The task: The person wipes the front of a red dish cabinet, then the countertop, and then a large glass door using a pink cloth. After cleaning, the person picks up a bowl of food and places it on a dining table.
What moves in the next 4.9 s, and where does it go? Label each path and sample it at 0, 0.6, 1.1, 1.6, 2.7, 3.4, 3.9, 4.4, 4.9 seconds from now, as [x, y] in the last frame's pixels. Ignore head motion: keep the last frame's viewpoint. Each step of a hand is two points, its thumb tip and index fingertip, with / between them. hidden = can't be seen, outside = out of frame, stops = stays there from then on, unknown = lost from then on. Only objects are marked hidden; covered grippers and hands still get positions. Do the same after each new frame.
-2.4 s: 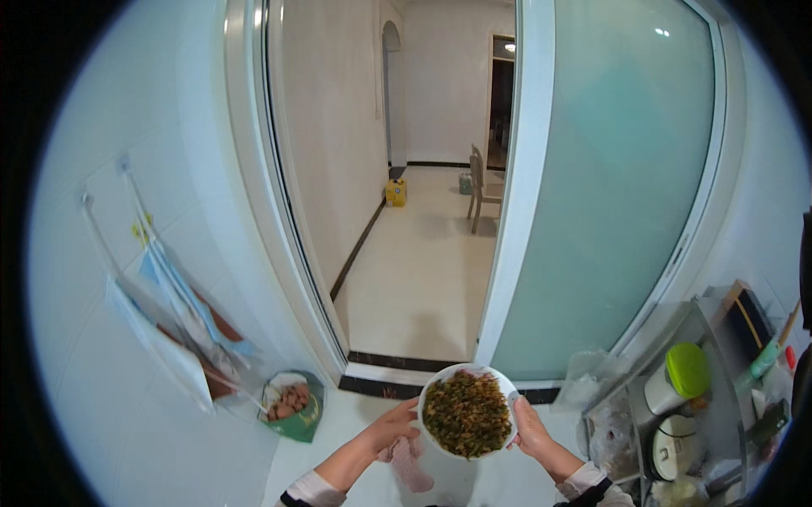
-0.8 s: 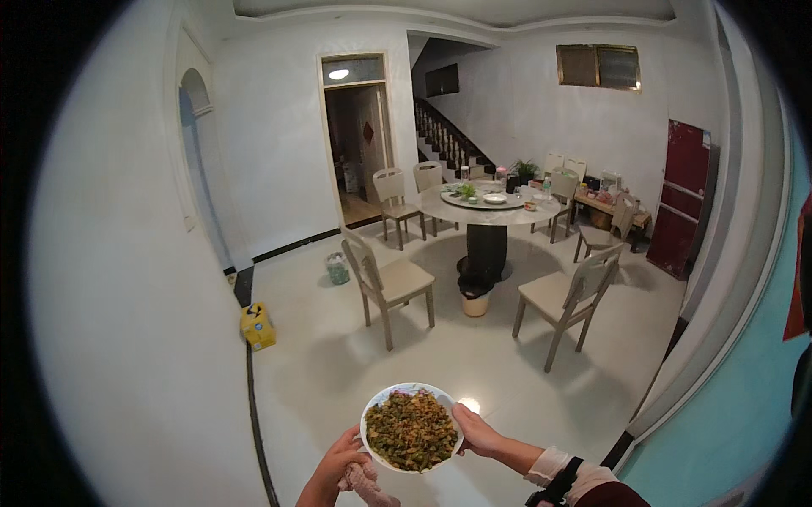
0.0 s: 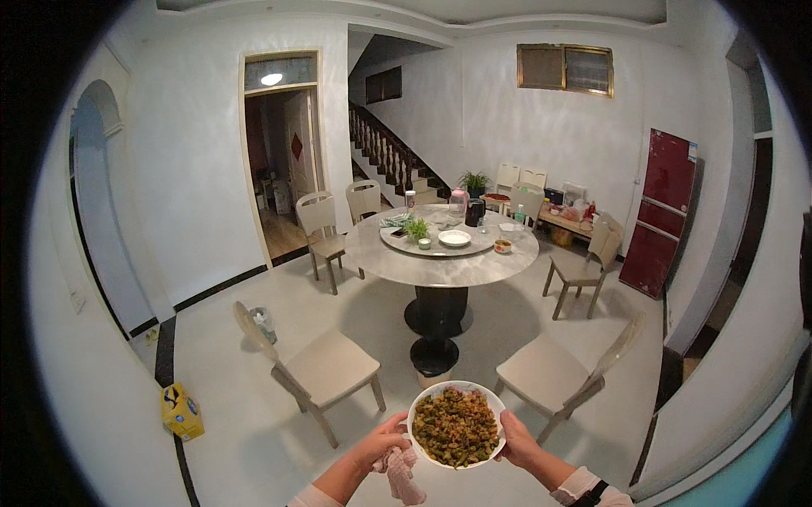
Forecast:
white bowl of stir-fried vegetables: [455, 426] [476, 287] [483, 252] [481, 238] [480, 237] [478, 237] [477, 238] [474, 233] [474, 228]
pink cloth: [401, 474] [440, 335] [455, 293] [459, 272] [446, 259] [444, 252] [447, 244] [452, 216] [449, 225]
grey-green cloth: hidden [448, 226] [448, 226] [448, 226] [448, 226] [448, 226] [450, 225] [456, 207] [460, 212]
left hand: [407, 446]/[416, 418] [450, 314]/[458, 305] [461, 277]/[468, 271] [465, 258]/[472, 257] [454, 247]/[457, 249] [448, 237]/[449, 239] [449, 233]/[449, 234] [451, 201]/[453, 202] [454, 212]/[458, 213]
right hand: [504, 410]/[489, 417] [514, 308]/[503, 315] [515, 274]/[506, 279] [512, 258]/[502, 263] [502, 255]/[497, 259] [498, 256]/[494, 259] [500, 255]/[495, 260] [492, 253]/[489, 259] [488, 246]/[491, 248]

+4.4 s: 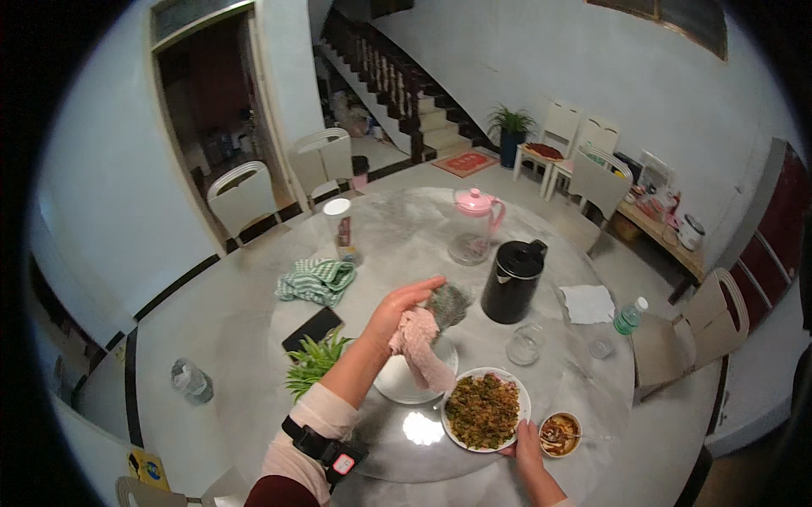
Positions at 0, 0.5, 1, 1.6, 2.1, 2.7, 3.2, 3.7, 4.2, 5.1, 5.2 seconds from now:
white bowl of stir-fried vegetables: [485, 409] [481, 424] outside hidden hidden hidden hidden hidden hidden hidden hidden
pink cloth: [421, 349] [365, 505] outside hidden hidden hidden hidden hidden hidden hidden hidden
grey-green cloth: [445, 305] [420, 455] outside hidden hidden hidden hidden hidden hidden hidden hidden
left hand: [427, 291]/[440, 278] [386, 470]/[418, 436] outside unknown
right hand: [523, 420]/[514, 419] [515, 430]/[524, 416] outside unknown

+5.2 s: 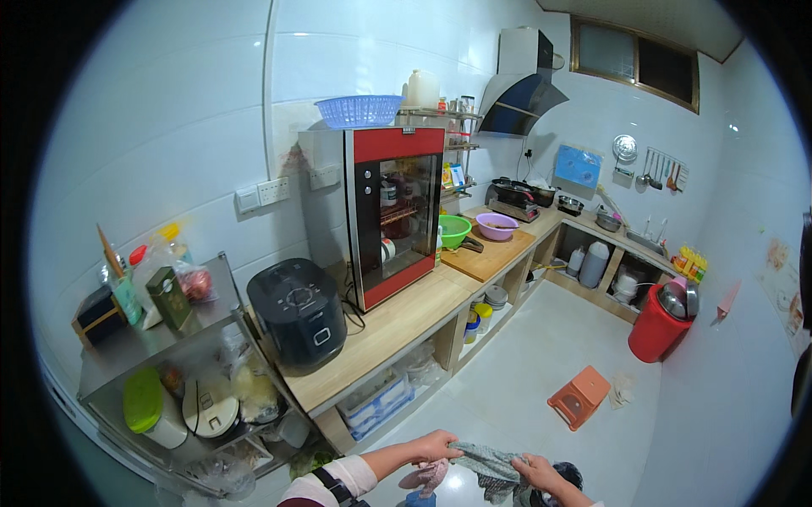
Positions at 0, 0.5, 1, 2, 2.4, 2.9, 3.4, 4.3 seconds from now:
pink cloth: [428, 477] [430, 378] [429, 311] [316, 430] [228, 417] [172, 387] [125, 358] [111, 351]
grey-green cloth: [492, 468] [491, 377] [482, 258] [476, 255] stops
left hand: [463, 456]/[454, 454] [455, 352]/[445, 364] [425, 292]/[425, 302] [305, 435]/[302, 436] [221, 414]/[215, 395] [164, 377]/[164, 365] [112, 365]/[107, 355] [117, 365]/[115, 354]
right hand: [512, 461]/[517, 472] [504, 354]/[504, 359] [484, 252]/[483, 245] [342, 407]/[339, 411] [248, 386]/[259, 407] [193, 386]/[190, 391] [146, 340]/[145, 333] [123, 367]/[125, 350]

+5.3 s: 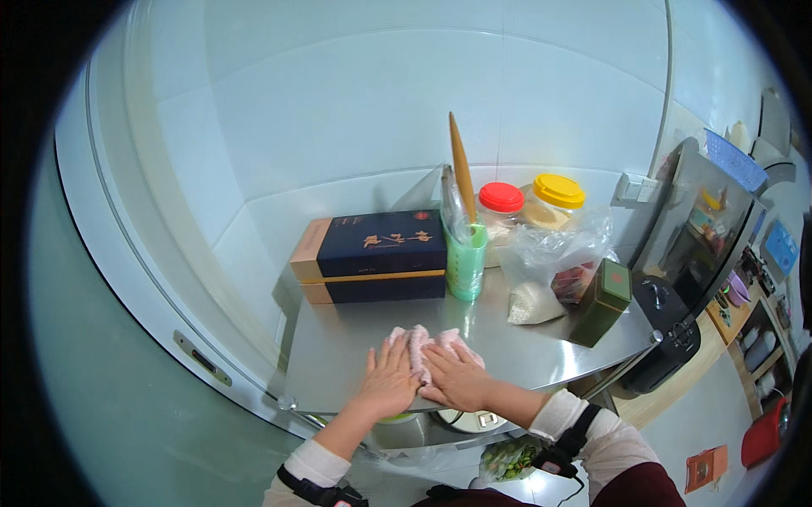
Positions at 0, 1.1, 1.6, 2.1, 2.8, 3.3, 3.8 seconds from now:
pink cloth: [429, 355] [421, 341] [398, 354] stops
left hand: [418, 373]/[406, 340] [413, 360]/[398, 331] [336, 311]/[311, 277] [319, 271]/[300, 261] [314, 270]/[297, 266] [312, 261]/[302, 260] [309, 252]/[307, 264]
right hand: [422, 393]/[425, 357] [412, 375]/[416, 338] [435, 288]/[458, 270] [430, 270]/[450, 271] [434, 265]/[451, 264] [430, 269]/[447, 266] [431, 263]/[450, 253]

